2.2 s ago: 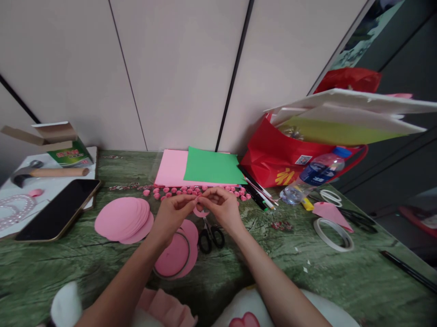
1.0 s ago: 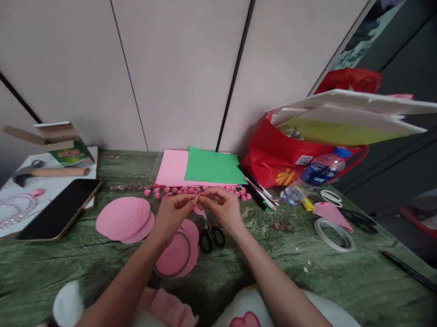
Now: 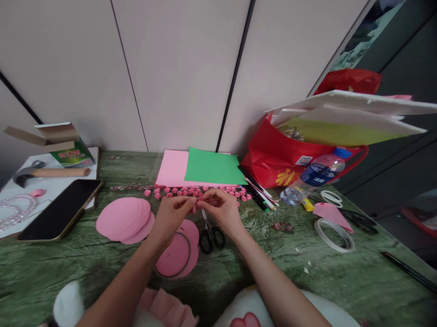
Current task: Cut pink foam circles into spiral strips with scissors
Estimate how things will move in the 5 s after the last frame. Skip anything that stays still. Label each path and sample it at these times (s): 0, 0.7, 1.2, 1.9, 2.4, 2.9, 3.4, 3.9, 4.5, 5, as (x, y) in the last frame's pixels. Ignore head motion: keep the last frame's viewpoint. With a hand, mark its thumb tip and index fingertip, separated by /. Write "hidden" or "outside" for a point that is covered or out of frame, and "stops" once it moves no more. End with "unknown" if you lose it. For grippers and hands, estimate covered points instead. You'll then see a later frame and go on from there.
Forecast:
left hand: (200, 199)/(201, 207) (196, 198)/(196, 200) (191, 194)/(192, 196) (194, 198)/(195, 195) (196, 200)/(198, 198) (195, 201)/(197, 199) (194, 201)/(198, 198) (194, 203)/(200, 200) (198, 204)/(203, 199) (198, 204)/(198, 198)
right hand: (198, 204)/(202, 201) (193, 211)/(199, 200) (193, 209)/(194, 199) (197, 202)/(203, 197) (197, 201)/(195, 200) (198, 201)/(195, 200) (197, 201)/(195, 201) (199, 204)/(196, 204) (200, 204)/(200, 206) (198, 206)/(197, 209)

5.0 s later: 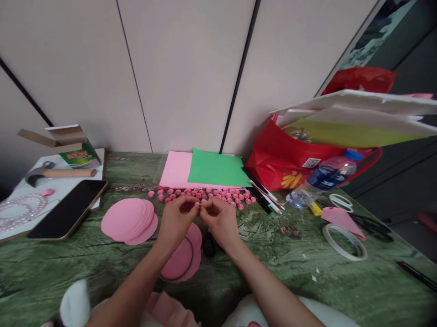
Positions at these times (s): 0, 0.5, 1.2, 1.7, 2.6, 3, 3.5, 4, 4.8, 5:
small rolled pink foam flower: (199, 205) (200, 205) (200, 204) (201, 204) (201, 203) (201, 203) (201, 203) (201, 202) (187, 197) (187, 197)
thin white tape roll: (176, 257) (176, 257) (176, 257) (176, 257) (176, 257) (176, 257) (176, 257) (176, 257) (174, 253) (175, 241)
left hand: (201, 206)/(201, 200) (203, 208)/(204, 199) (201, 206)/(203, 199) (203, 206)/(202, 194) (203, 204)/(204, 194) (202, 204)/(202, 192) (201, 205)/(204, 199) (200, 206)/(205, 198) (186, 201)/(192, 195) (186, 201)/(191, 195)
right hand: (201, 208)/(200, 211) (202, 207)/(203, 210) (201, 208)/(202, 210) (202, 206)/(204, 208) (202, 206)/(202, 208) (203, 206)/(203, 209) (202, 208)/(201, 210) (203, 208)/(202, 210) (193, 259)/(188, 252) (188, 249)/(186, 240)

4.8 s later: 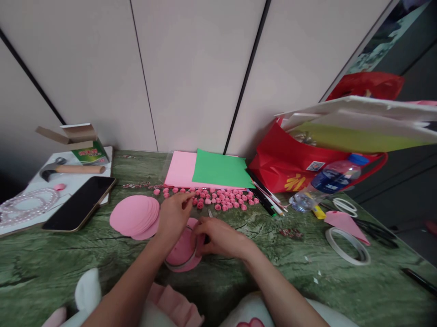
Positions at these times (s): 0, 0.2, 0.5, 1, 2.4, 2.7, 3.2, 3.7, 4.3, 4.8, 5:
small rolled pink foam flower: (193, 195) (192, 195) (187, 191) (182, 184) (183, 185) (187, 190) (184, 190) (179, 185) (171, 185) (170, 180) (175, 181)
thin white tape roll: (180, 247) (183, 235) (187, 225) (188, 210) (201, 202) (197, 206) (193, 207) (190, 205) (178, 212) (178, 199) (182, 201)
black-handled scissors: (213, 233) (213, 233) (213, 233) (216, 234) (216, 201) (215, 201) (204, 208) (210, 205) (194, 220) (200, 217) (203, 217)
left hand: (192, 199)/(197, 193) (191, 199)/(196, 193) (191, 193)/(191, 188) (183, 186)/(181, 179) (184, 190)/(184, 180) (190, 194)/(190, 185) (187, 192)/(187, 186) (181, 188)/(178, 179) (170, 189)/(172, 180) (169, 187)/(171, 177) (173, 188)/(176, 178)
right hand: (197, 254)/(193, 248) (194, 244)/(192, 236) (199, 232)/(194, 216) (216, 240)/(222, 225) (201, 206)/(214, 198) (202, 206)/(214, 198) (197, 218)/(199, 204) (198, 215)/(204, 201) (190, 229)/(187, 218) (194, 227)/(195, 212) (196, 225)/(196, 213)

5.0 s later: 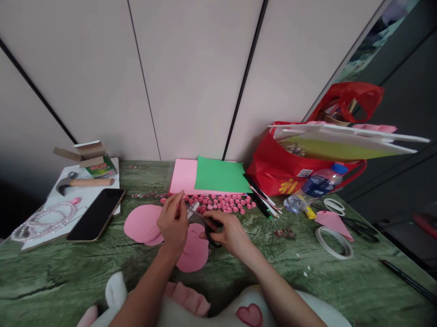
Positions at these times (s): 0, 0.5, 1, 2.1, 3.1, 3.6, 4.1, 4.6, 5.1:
small rolled pink foam flower: (183, 195) (182, 196) (189, 197) hidden (206, 217) (208, 219) (208, 216) (209, 212) (209, 211)
thin white tape roll: (191, 214) (192, 214) (195, 212) hidden (183, 244) stops
black-handled scissors: (208, 225) (208, 224) (216, 222) (228, 227) hidden hidden (225, 228) stops
left hand: (182, 201)/(183, 192) (182, 202)/(183, 192) (188, 202)/(190, 192) (193, 226)/(200, 228) (204, 218)/(213, 214) (207, 220)/(215, 216) (212, 216)/(213, 211) (210, 213)/(212, 208) (210, 212)/(212, 208)
right hand: (203, 233)/(202, 221) (201, 235)/(201, 219) (213, 227)/(211, 221) (228, 225)/(224, 225) (211, 217)/(212, 221) (210, 221)/(212, 225) (211, 217)/(214, 219) (211, 214)/(213, 213) (213, 212)/(215, 211)

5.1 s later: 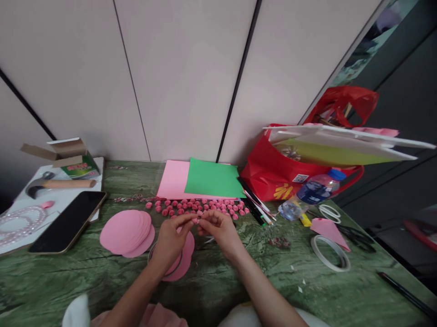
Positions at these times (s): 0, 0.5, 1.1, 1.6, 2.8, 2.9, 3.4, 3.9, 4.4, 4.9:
right hand: (199, 221)/(202, 220) (199, 220)/(201, 219) (198, 221)/(193, 221) (197, 222)/(192, 224) (200, 225)/(195, 230) (201, 224)/(195, 230) (201, 226)/(196, 234) (199, 226)/(195, 232) stops

